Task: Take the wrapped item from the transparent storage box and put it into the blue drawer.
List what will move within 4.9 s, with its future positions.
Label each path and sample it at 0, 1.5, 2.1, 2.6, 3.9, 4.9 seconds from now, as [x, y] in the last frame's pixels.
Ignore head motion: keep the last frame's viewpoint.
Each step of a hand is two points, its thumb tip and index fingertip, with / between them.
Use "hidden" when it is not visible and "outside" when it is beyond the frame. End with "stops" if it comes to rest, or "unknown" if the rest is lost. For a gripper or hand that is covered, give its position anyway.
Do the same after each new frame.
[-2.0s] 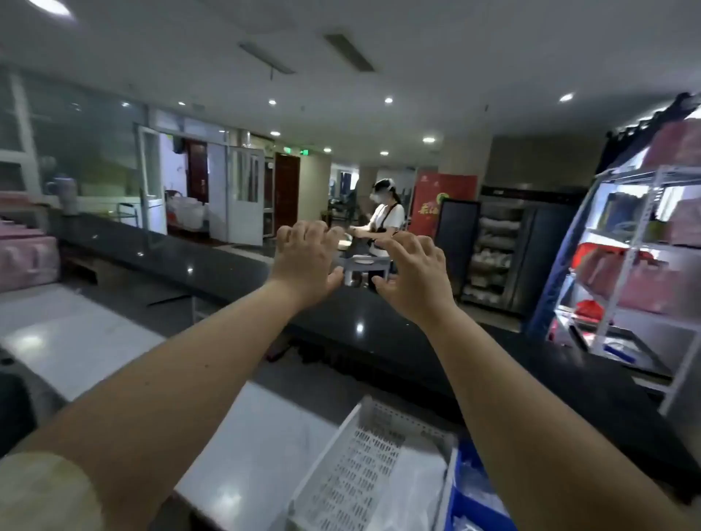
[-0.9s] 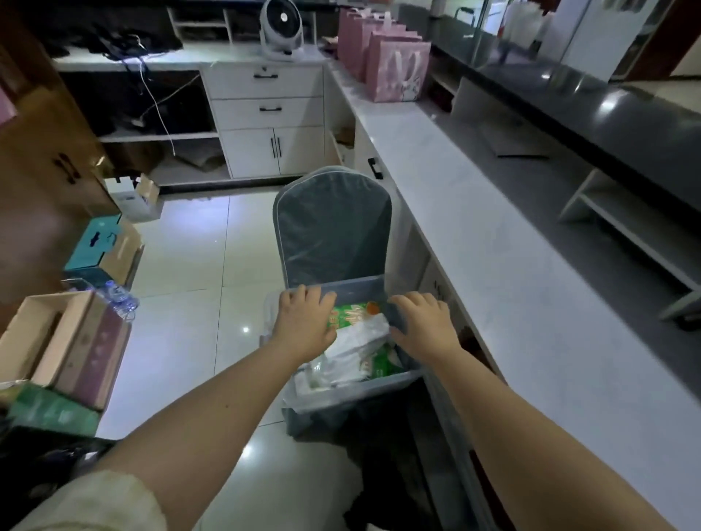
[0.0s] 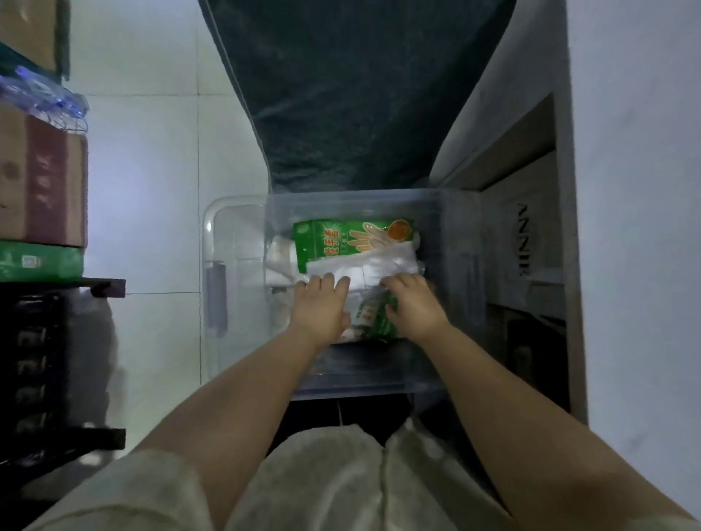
banded bundle of white plastic bags: [353, 268] [346, 262] [400, 292] outside outside outside
left hand: [347, 312]/[344, 277] [320, 271]/[330, 255] [364, 297]/[390, 279] outside outside outside
right hand: [391, 306]/[384, 282] [376, 297]/[367, 282] [394, 332]/[390, 312] outside outside outside

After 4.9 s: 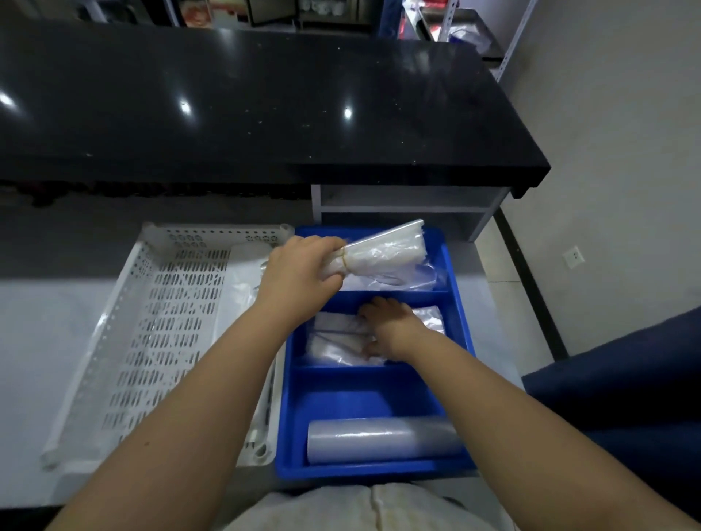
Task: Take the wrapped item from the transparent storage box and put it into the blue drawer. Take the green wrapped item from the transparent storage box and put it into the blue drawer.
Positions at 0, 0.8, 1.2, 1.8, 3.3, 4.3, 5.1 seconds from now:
banded bundle of white plastic bags: [356, 257] [344, 268] [344, 273] [361, 281] [370, 335] hidden hidden
flat pack of clear plastic bags: [367, 337] [368, 347] [370, 351] [378, 341] [376, 338] hidden hidden
left hand: [337, 272]/[344, 247] [330, 284]/[333, 259] [332, 288]/[333, 262] [346, 298]/[352, 276] [362, 354]/[356, 312] outside outside
right hand: [367, 352]/[365, 317] [378, 373]/[370, 334] [382, 366]/[375, 344] [406, 349]/[402, 340] [376, 352]/[367, 313] outside outside

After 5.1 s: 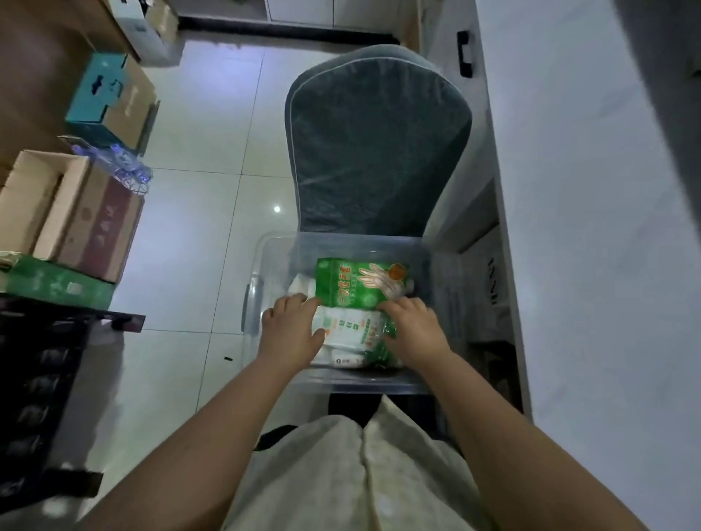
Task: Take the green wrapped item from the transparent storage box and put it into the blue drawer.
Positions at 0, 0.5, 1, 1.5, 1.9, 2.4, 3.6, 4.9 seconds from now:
green and white disposable glove packs: [361, 284] [363, 280] [369, 310] [329, 304] [325, 282] [335, 290] [459, 349] hidden
left hand: [321, 329]/[317, 299] [352, 287]/[354, 258] [351, 307]/[353, 293] [300, 302]/[309, 288] [310, 280]/[319, 270] [328, 285]/[335, 272] [410, 339]/[439, 333] unknown
right hand: [388, 334]/[379, 305] [387, 300]/[382, 279] [393, 314]/[389, 296] [388, 305]/[384, 297] [348, 322]/[339, 303] [349, 331]/[342, 315] [425, 354]/[421, 345] unknown

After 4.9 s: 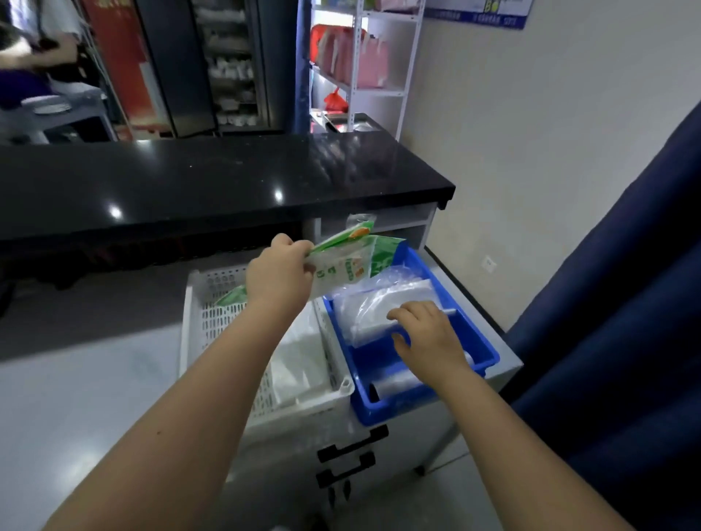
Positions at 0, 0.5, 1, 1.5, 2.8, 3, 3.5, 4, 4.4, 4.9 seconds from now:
green and white disposable glove packs: [329, 263] [373, 229] [368, 223] [359, 225] [386, 249] [382, 260] [366, 239] [371, 249] stops
crumpled clear plastic bag: [372, 288] [372, 288] [359, 281] [352, 294] [405, 274] [401, 275] [373, 260] [378, 277] [379, 283] [366, 280]
left hand: [307, 263]/[311, 254] [360, 222]/[365, 208] [354, 223]/[355, 207] [346, 224]/[344, 208] [374, 250]/[375, 237] [366, 258]/[370, 246] [369, 251]/[364, 237] [364, 286]/[362, 282] [382, 290]/[373, 284] [366, 267]/[359, 258]
right hand: [399, 337]/[390, 318] [408, 288]/[399, 278] [381, 276]/[366, 264] [368, 288]/[355, 278] [423, 270]/[418, 264] [425, 274]/[418, 265] [393, 266]/[384, 256] [400, 276]/[390, 256] [391, 288]/[385, 282] [381, 262]/[372, 255]

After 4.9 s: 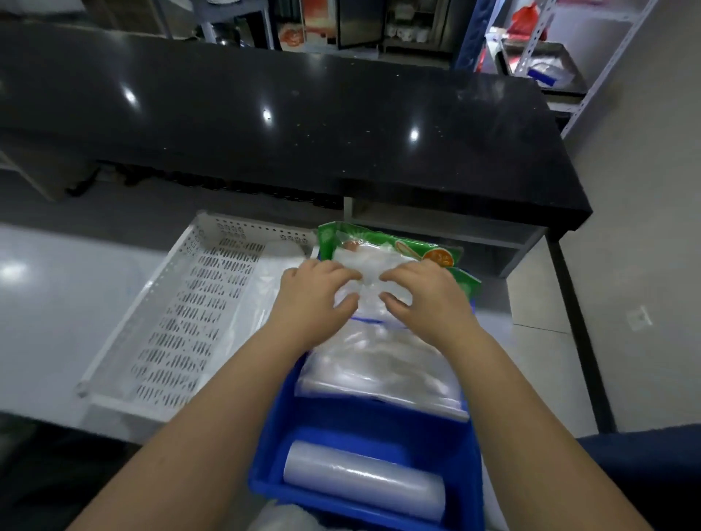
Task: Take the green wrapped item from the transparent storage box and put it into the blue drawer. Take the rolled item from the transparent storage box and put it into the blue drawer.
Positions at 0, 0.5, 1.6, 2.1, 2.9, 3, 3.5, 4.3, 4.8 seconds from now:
white roll with patterned wrapper: hidden hidden hidden outside outside outside outside outside [130, 389]
left hand: [356, 293]/[360, 273] [135, 357]/[128, 326] outside outside outside outside outside outside [31, 428]/[43, 391]
right hand: [382, 294]/[381, 276] [184, 333]/[169, 315] outside outside outside outside outside outside [133, 490]/[134, 439]

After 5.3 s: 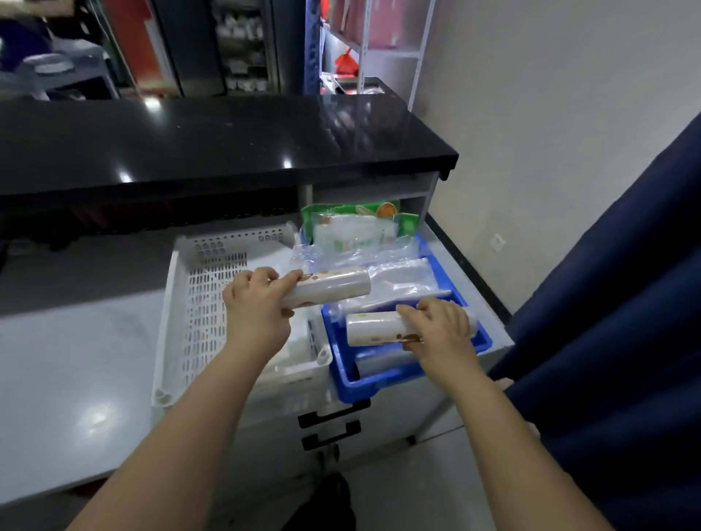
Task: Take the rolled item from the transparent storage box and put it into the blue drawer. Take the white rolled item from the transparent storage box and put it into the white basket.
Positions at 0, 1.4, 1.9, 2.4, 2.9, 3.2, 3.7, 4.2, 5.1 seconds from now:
white roll with patterned wrapper: [410, 326] [429, 314] [435, 320] [435, 320] [435, 320] [435, 320] [435, 320] hidden hidden
white roll with patterned wrapper: [312, 290] [337, 289] [334, 302] [338, 306] [417, 327] [421, 347] [407, 355] hidden hidden
plain roll of plastic film: [394, 358] [394, 358] [400, 354] [405, 335] [471, 270] [471, 293] [425, 320] [427, 330] hidden
left hand: [284, 307]/[296, 271] [324, 316]/[318, 278] [314, 331]/[310, 293] [319, 331]/[315, 293] [399, 341]/[397, 305] [405, 352]/[404, 321] [337, 326]/[333, 297] [330, 344]/[322, 318] outside
right hand: [403, 342]/[400, 307] [401, 358]/[385, 346] [415, 350]/[397, 338] [410, 349]/[391, 317] [463, 284]/[454, 252] [462, 311]/[452, 275] [423, 333]/[397, 303] [365, 339]/[350, 313] outside

